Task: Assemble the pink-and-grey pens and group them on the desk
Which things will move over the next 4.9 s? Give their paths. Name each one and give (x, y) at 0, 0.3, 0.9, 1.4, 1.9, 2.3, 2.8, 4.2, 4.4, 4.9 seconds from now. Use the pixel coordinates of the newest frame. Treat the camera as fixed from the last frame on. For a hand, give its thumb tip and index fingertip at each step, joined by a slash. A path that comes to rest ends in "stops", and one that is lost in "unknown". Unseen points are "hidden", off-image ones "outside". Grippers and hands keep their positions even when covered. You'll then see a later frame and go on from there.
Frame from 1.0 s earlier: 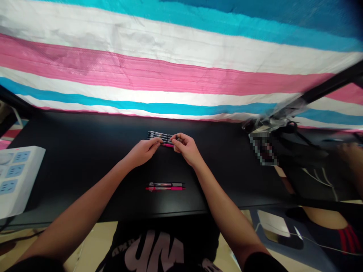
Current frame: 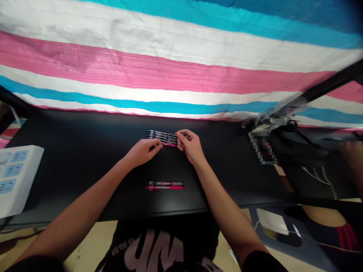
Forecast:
grey and black gel pen: (181, 136) (179, 137) (180, 137) (182, 137) (182, 137) (182, 137) (181, 137) (180, 137) (176, 138) (173, 140)
right hand: (176, 133)/(177, 135) (175, 134)/(176, 136) (177, 133)/(177, 138) (177, 134)/(178, 141) (177, 134)/(178, 143) (178, 132)/(177, 138) (177, 133)/(176, 134) (177, 133)/(176, 136) (175, 134)/(176, 136) (171, 140)/(171, 140)

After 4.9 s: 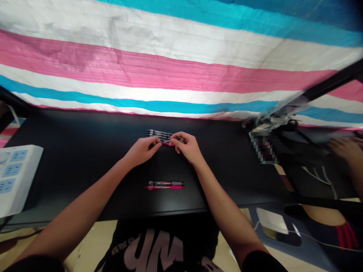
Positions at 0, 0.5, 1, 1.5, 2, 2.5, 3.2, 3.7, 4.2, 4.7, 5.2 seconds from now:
grey and black gel pen: (172, 140) (173, 140) (173, 140) (173, 140) (172, 140) (179, 133) (176, 136) (175, 136) (171, 139) (176, 134) (167, 139)
right hand: (170, 139)/(171, 140) (170, 139)/(171, 140) (170, 139)/(171, 140) (167, 141)/(170, 143) (164, 144)/(169, 145) (178, 132)/(175, 133) (179, 130)/(179, 133) (178, 131)/(178, 134) (171, 137)/(168, 138) (180, 130)/(178, 131) (171, 138)/(168, 138)

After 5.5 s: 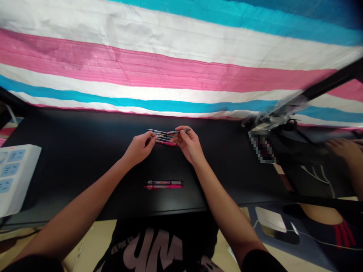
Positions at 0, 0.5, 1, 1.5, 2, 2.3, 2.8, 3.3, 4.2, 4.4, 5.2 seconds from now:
grey and black gel pen: (176, 132) (169, 139) (165, 134) stops
left hand: (156, 139)/(156, 140) (152, 133)/(155, 133) (153, 135)/(155, 133) (155, 143)/(154, 129) (156, 148)/(155, 134) (156, 148)/(154, 135) (157, 148)/(154, 134) (157, 148)/(156, 135) (148, 135)/(150, 129) (145, 132)/(149, 126) (152, 135)/(155, 133)
right hand: (179, 130)/(177, 131) (165, 144)/(167, 141) (170, 137)/(170, 137) (170, 139)/(173, 136) (170, 139)/(172, 136) (170, 139)/(172, 136) (170, 139)/(172, 136) (170, 140)/(171, 136) (172, 135)/(171, 136) (174, 133)/(171, 136) (173, 136)/(173, 134)

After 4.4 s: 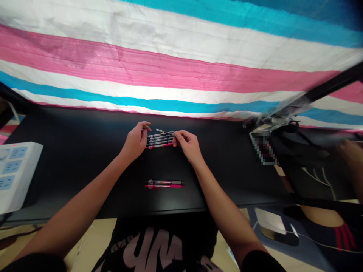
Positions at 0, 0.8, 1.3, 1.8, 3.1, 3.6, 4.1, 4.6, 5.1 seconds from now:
grey and black gel pen: (167, 134) (165, 134) (164, 138) (164, 138) (162, 138) (163, 133) (152, 135) stops
left hand: (146, 131)/(151, 126) (154, 134)/(157, 133) (158, 139)/(162, 139) (159, 139)/(163, 139) (157, 139)/(161, 138) (150, 128)/(150, 128) (135, 120)/(146, 126) (133, 115)/(140, 136) (133, 119)/(141, 136)
right hand: (175, 133)/(173, 136) (175, 136)/(174, 134) (169, 140)/(170, 137) (170, 140)/(171, 135) (173, 137)/(174, 140) (177, 132)/(177, 140) (167, 141)/(168, 144) stops

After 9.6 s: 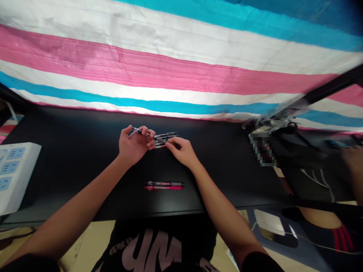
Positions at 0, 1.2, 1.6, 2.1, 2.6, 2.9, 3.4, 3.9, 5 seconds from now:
grey and black gel pen: (151, 136) (151, 136) (151, 135) (151, 136) (159, 133) (164, 135) (163, 147) stops
left hand: (134, 122)/(141, 135) (136, 123)/(142, 135) (135, 121)/(144, 135) (137, 123)/(141, 136) (148, 126)/(148, 129) (156, 138)/(153, 139) (157, 152)/(153, 150) (156, 151)/(153, 149) (159, 147)/(160, 143)
right hand: (166, 144)/(166, 147) (166, 144)/(166, 147) (167, 143)/(166, 146) (166, 144)/(166, 147) (174, 137)/(173, 141) (178, 136)/(177, 135) (175, 147)/(176, 146) (175, 148)/(176, 148) (172, 145)/(170, 134)

